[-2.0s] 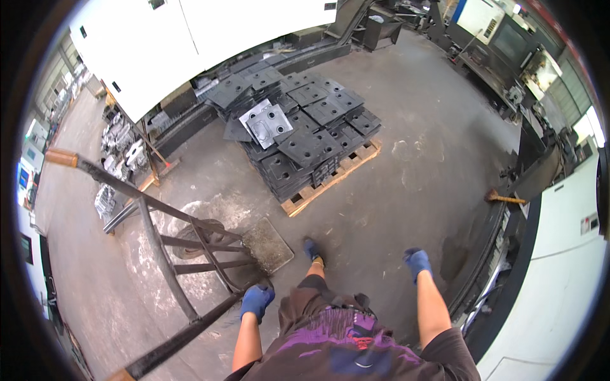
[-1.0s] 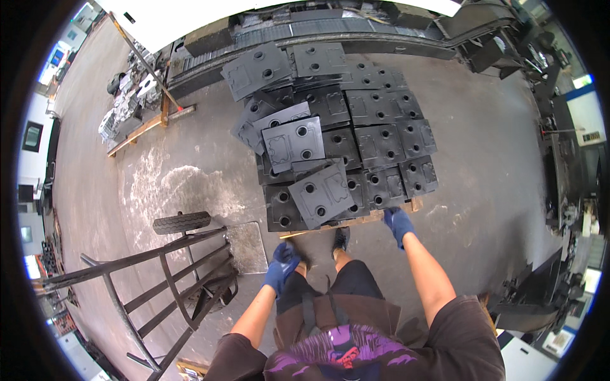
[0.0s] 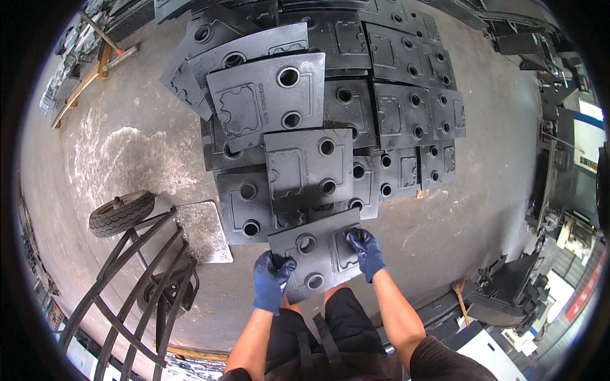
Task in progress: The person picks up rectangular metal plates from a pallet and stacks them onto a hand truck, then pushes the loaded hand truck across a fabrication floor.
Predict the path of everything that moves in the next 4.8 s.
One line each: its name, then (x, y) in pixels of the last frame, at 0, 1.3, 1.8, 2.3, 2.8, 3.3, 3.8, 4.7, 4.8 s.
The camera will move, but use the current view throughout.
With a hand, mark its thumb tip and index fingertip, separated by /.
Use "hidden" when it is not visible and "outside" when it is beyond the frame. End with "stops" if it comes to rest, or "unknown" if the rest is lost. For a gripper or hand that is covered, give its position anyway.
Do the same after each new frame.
rectangular metal plate with two holes: (318, 254) (300, 270) (239, 288) (197, 236) stops
pair of rectangular metal plates: (267, 98) (267, 98) (267, 98) (267, 98) (267, 98) (265, 89) (271, 88) (240, 87) (229, 124)
left hand: (293, 261)/(285, 261) (273, 274)/(262, 266) (229, 292)/(230, 290) (206, 252)/(209, 249) (216, 255)/(220, 251) (234, 104)/(213, 94) (228, 102)/(216, 90) (201, 105)/(200, 97) (195, 155)/(190, 144)
right hand: (350, 237)/(349, 232) (336, 249)/(340, 238) (261, 268)/(266, 256) (198, 219)/(194, 211) (240, 262)/(229, 255) (316, 86)/(322, 72) (318, 78)/(320, 65) (295, 75)/(301, 65) (282, 99)/(284, 89)

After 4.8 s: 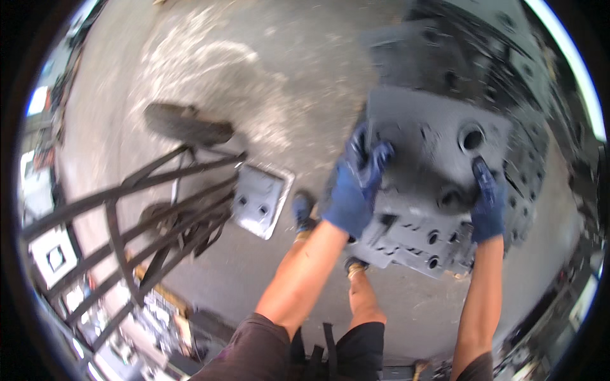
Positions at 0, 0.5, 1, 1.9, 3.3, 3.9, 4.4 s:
pair of rectangular metal plates: (434, 152) (241, 235) (254, 201) (264, 179) hidden hidden hidden
rectangular metal plate with two holes: (410, 59) hidden hidden (413, 67) (249, 202) stops
rectangular metal plate with two holes: (419, 233) (419, 233) (419, 233) (419, 233) hidden (433, 215) (423, 212)
left hand: (379, 151)/(365, 131) (237, 260)/(242, 258) (246, 225)/(250, 222) (395, 74)/(383, 62) (242, 222)/(246, 219) (393, 228)/(388, 205) (397, 209)/(393, 197)
right hand: (474, 164)/(472, 153) (251, 216)/(265, 204) (258, 191)/(263, 179) (453, 68)/(470, 67) (263, 200)/(260, 182) (443, 238)/(458, 234) (453, 214)/(449, 216)

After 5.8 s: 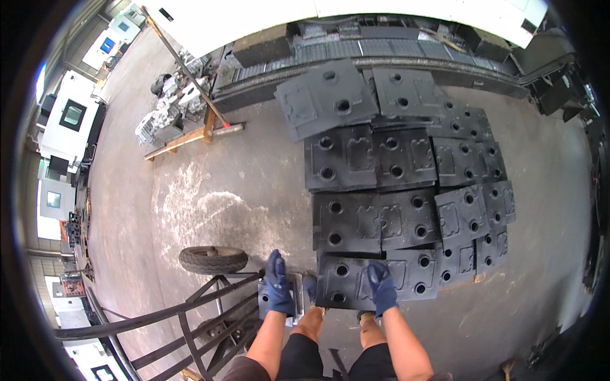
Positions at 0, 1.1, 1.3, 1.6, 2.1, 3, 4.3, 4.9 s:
pair of rectangular metal plates: (322, 98) (322, 108) (321, 111) (321, 232) (304, 335) (267, 311) hidden hidden
pair of rectangular metal plates: hidden hidden hidden (295, 108) hidden hidden (308, 97) (313, 95)
left hand: (278, 264)/(274, 255) (304, 108)/(293, 110) (300, 110)/(292, 109) (288, 234)/(282, 220) (288, 348)/(289, 346) (274, 326)/(273, 322) (291, 103)/(293, 102) (293, 102)/(289, 101)
right hand: (370, 270)/(369, 264) (378, 95)/(358, 87) (364, 104)/(355, 92) (363, 230)/(382, 213) (310, 321)/(316, 298) (259, 297)/(260, 286) (346, 95)/(355, 87) (353, 102)/(366, 92)

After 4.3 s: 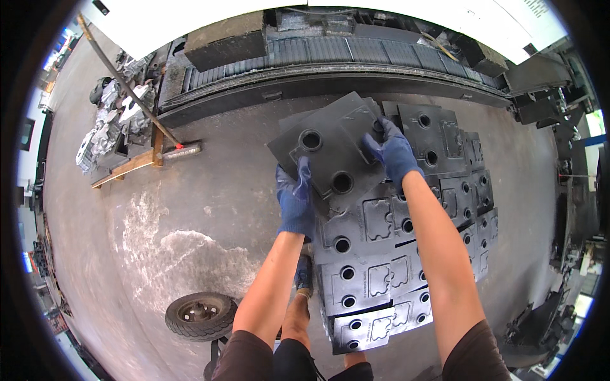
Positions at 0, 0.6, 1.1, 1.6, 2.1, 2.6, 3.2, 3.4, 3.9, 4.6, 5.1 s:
pair of rectangular metal plates: (332, 154) (334, 146) (333, 178) (378, 378) outside (266, 358) (272, 361) stops
pair of rectangular metal plates: hidden hidden (335, 118) (335, 118) (335, 118) (335, 118) (335, 118) (335, 118) (328, 139) (328, 190) (329, 251)
left hand: (302, 158)/(298, 149) (298, 147)/(285, 139) (304, 173)/(299, 165) outside/(344, 377) outside (270, 361)/(274, 357) (288, 356)/(302, 345) (301, 332)/(316, 309) (300, 155)/(298, 151) (299, 206)/(292, 193) (305, 275)/(298, 264)
right hand: (369, 137)/(378, 123) (373, 142)/(385, 126) (383, 169)/(383, 160) (409, 356)/(413, 346) (333, 374)/(332, 362) (263, 347)/(260, 335) (405, 333)/(405, 330) (444, 299)/(442, 295) (381, 184)/(380, 175) (361, 215)/(365, 204) (374, 259)/(399, 240)

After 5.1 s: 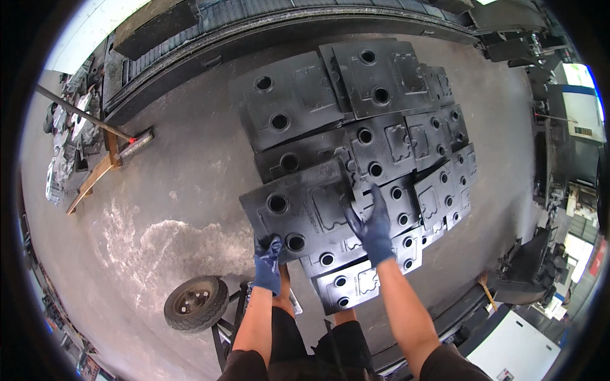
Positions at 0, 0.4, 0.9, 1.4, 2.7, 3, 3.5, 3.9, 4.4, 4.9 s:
pair of rectangular metal plates: (300, 210) (298, 201) (311, 234) (275, 337) hidden hidden hidden (272, 358) hidden hidden
pair of rectangular metal plates: hidden hidden hidden hidden (310, 182) (309, 181) (311, 183) (331, 324) (282, 345) (275, 340)
left hand: (279, 239)/(270, 229) (269, 218)/(269, 208) (284, 259)/(281, 245) (285, 350)/(288, 347) (277, 197)/(257, 188) (280, 186)/(270, 180) (280, 187)/(274, 182) (303, 332)/(292, 321) (276, 358)/(281, 347) (273, 346)/(275, 342)
right hand: (347, 212)/(371, 188) (328, 189)/(343, 165) (338, 223)/(334, 204) (276, 329)/(265, 313) (399, 215)/(399, 205) (336, 165)/(346, 154) (335, 169)/(343, 159) (356, 303)/(363, 287) (276, 340)/(272, 328) (267, 334)/(258, 321)

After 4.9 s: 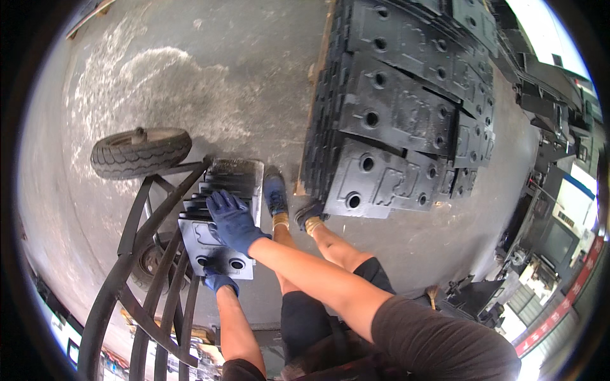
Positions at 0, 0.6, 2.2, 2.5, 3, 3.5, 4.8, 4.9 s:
pair of rectangular metal plates: hidden (396, 40) (408, 155) (363, 189) (364, 186) (357, 205) (213, 261) (213, 261)
left hand: (206, 263)/(210, 259) (332, 184)/(326, 180) (403, 157)/(390, 133) (334, 175)/(323, 153) (347, 175)/(342, 168) (335, 212)/(325, 206) (210, 291)/(205, 290) (222, 299)/(206, 299)
right hand: (217, 224)/(214, 196) (386, 238)/(384, 237) (420, 168)/(421, 159) (352, 230)/(347, 226) (387, 184)/(393, 178) (384, 183)/(382, 178) (254, 235)/(240, 220) (306, 223)/(306, 218)

